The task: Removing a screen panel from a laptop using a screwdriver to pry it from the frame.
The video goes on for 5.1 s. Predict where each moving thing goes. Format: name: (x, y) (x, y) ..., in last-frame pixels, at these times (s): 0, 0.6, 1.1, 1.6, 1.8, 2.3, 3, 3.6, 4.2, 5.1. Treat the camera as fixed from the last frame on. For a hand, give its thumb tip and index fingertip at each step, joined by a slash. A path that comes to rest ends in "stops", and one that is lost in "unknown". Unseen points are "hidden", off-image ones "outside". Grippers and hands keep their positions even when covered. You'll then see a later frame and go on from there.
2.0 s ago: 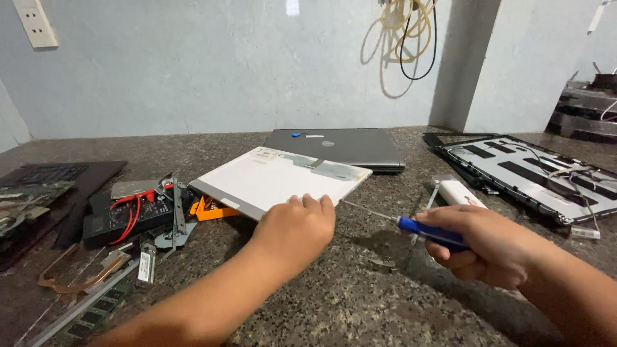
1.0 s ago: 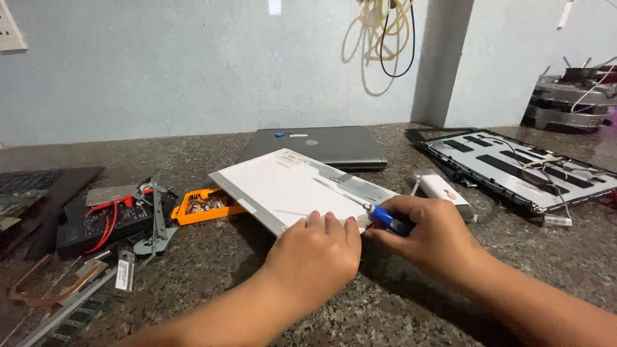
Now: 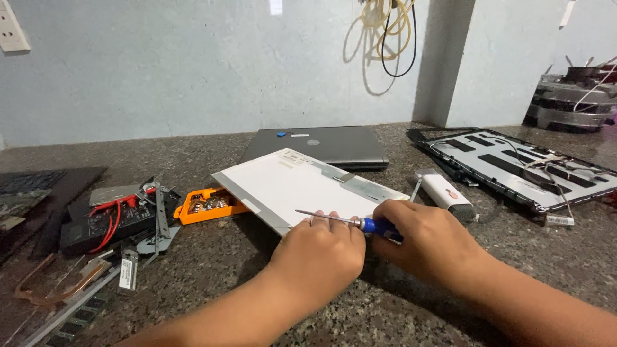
laptop LCD screen panel: (306, 191) (307, 190) (329, 188) (333, 187) (322, 161) (306, 110) (312, 164) (326, 185) (304, 170) (267, 167)
blue-handled screwdriver: (369, 226) (367, 224) (439, 176) (455, 165) (463, 160) (467, 162) (438, 169) (436, 168) (423, 175) (370, 200)
left hand: (338, 235)/(341, 235) (337, 238)/(342, 241) (340, 221)/(354, 217) (291, 172)/(268, 192) (285, 170)/(257, 162) (268, 160)/(229, 122) (264, 169)/(265, 154) (286, 161)/(271, 163) (308, 199)/(317, 187) (273, 189)/(295, 178)
right hand: (379, 239)/(382, 221) (375, 240)/(385, 223) (405, 181)/(404, 197) (402, 181)/(431, 177) (409, 171)/(439, 175) (425, 179)/(452, 185) (401, 188)/(424, 194) (398, 175)/(416, 186) (399, 182)/(395, 198) (386, 211)/(384, 198)

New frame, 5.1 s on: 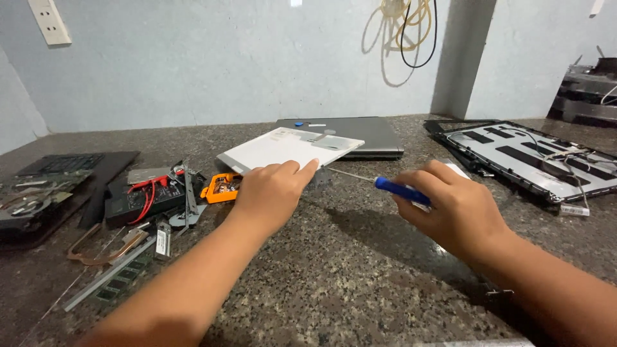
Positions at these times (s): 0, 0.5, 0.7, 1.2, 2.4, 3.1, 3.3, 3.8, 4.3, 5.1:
laptop LCD screen panel: (287, 151) (283, 153) (284, 154) (284, 155) (284, 160) (283, 161) (281, 162) (278, 163) (277, 162) (272, 164)
blue-handled screwdriver: (384, 183) (419, 193) (416, 174) (412, 178) (386, 187) (386, 188) (386, 193) (383, 189) (380, 192) (379, 198)
long metal hinge bracket: (490, 285) (464, 252) (418, 236) (386, 234) stops
left hand: (292, 172)/(313, 163) (294, 177)/(311, 167) (286, 182)/(311, 164) (293, 184)/(312, 166) (312, 186)/(322, 175) (304, 199)/(325, 177) (296, 203)/(326, 181) (294, 207)/(325, 183) (293, 201)/(323, 177) (307, 200)/(323, 185)
right hand: (399, 195)/(398, 182) (424, 197)/(429, 206) (420, 188)/(418, 199) (420, 180)/(402, 206) (397, 197)/(392, 179) (401, 203)/(395, 181) (395, 206)/(399, 190) (402, 202)/(407, 185) (394, 210)/(407, 197) (393, 205)/(401, 203)

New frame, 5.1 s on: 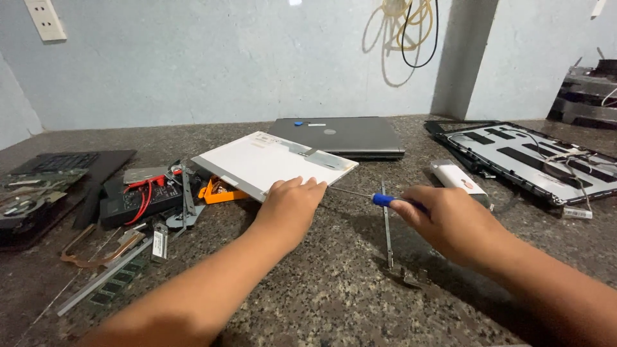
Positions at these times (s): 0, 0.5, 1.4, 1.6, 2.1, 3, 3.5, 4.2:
right hand: (395, 207)/(403, 205) (410, 224)/(416, 207) (399, 225)/(406, 211) (406, 216)/(415, 199) (404, 198)/(404, 224) (397, 203)/(405, 214) (398, 213)/(396, 197) (396, 203)/(411, 186)

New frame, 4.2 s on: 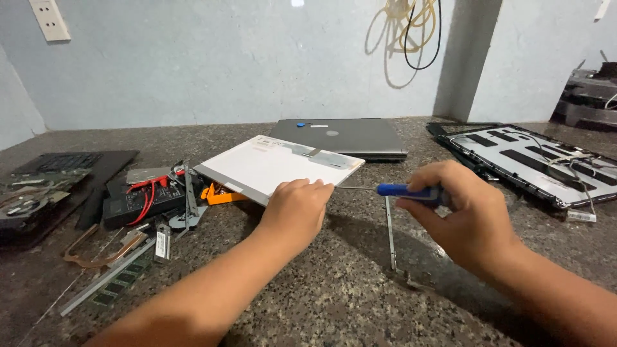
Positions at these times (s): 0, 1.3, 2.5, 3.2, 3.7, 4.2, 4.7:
laptop LCD screen panel: (278, 169) (261, 159) stops
blue-handled screwdriver: (385, 190) (369, 199) (356, 179) (353, 193) (355, 195) stops
left hand: (317, 200)/(330, 191) (289, 179)/(297, 170) (288, 188)/(300, 177) (291, 189)/(304, 181) (293, 189)/(305, 182) (295, 190)/(306, 182) (296, 192)/(309, 186)
right hand: (400, 205)/(415, 188) (393, 209)/(400, 208) (375, 186)/(376, 185) (366, 204)/(369, 200) (362, 207)/(369, 198) (359, 214)/(373, 202) (355, 209)/(368, 192)

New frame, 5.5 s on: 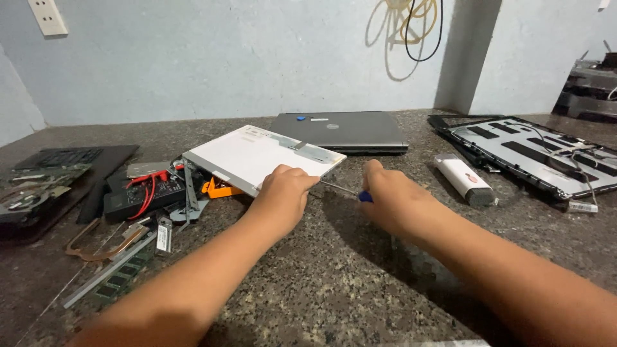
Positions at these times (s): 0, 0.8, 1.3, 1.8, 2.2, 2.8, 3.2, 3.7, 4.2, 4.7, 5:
laptop LCD screen panel: (261, 157) (261, 158) (262, 157) (262, 158) (263, 158) (263, 158) (264, 158) (264, 158) (268, 155) (259, 136) (251, 110)
blue-handled screwdriver: (363, 197) (364, 197) (363, 196) (361, 198) (353, 192) (358, 185) (358, 180) (360, 180) (382, 173) (360, 170) (325, 163)
left hand: (301, 190)/(314, 184) (302, 191)/(314, 184) (301, 192)/(315, 185) (302, 191)/(316, 185) (305, 193)/(317, 186) (306, 194)/(322, 174) (306, 194)/(323, 166) (305, 192)/(319, 165) (296, 178)/(307, 168) (270, 153)/(285, 139) (243, 127)/(254, 111)
right hand: (365, 205)/(372, 192) (365, 207)/(370, 194) (364, 202)/(366, 196) (361, 203)/(363, 204) (365, 196)/(364, 207) (367, 191)/(364, 197) (367, 187)/(367, 191) (368, 187)/(368, 187) (370, 200)/(374, 194) (356, 189)/(366, 193) (296, 165)/(303, 166)

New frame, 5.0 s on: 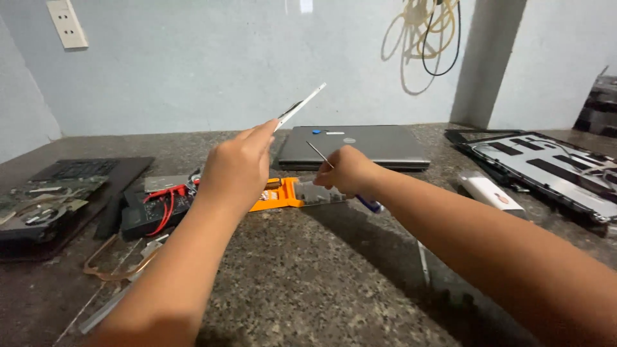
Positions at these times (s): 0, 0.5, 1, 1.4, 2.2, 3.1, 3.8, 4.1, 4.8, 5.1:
laptop LCD screen panel: (275, 125) (289, 145) (326, 154) (336, 96) (248, 75) (195, 78) (205, 94) (211, 97) (235, 113) (236, 115)
blue-handled screwdriver: (345, 178) (387, 142) (406, 179) (455, 148) (456, 152) (477, 222) stops
long metal hinge bracket: (423, 260) (423, 260) (423, 260) (423, 260) (423, 260) (423, 260) (425, 247) (428, 238) (431, 238) (448, 236)
left hand: (266, 142)/(277, 126) (284, 161)/(301, 148) (353, 190)/(363, 172) (292, 133)/(194, 88) (167, 95)/(151, 110) (155, 171)/(124, 157) (142, 146)/(146, 163) (145, 148)/(151, 162) (165, 142)/(167, 156) (161, 141)/(167, 156)
right hand: (315, 179)/(322, 180) (373, 87)/(357, 127) (385, 149)/(386, 156) (445, 108)/(456, 112) (439, 102)/(412, 133) (405, 207)/(449, 221) (407, 216)/(412, 216) (418, 190)/(427, 198) (412, 218)/(444, 216) (418, 214)/(427, 213)

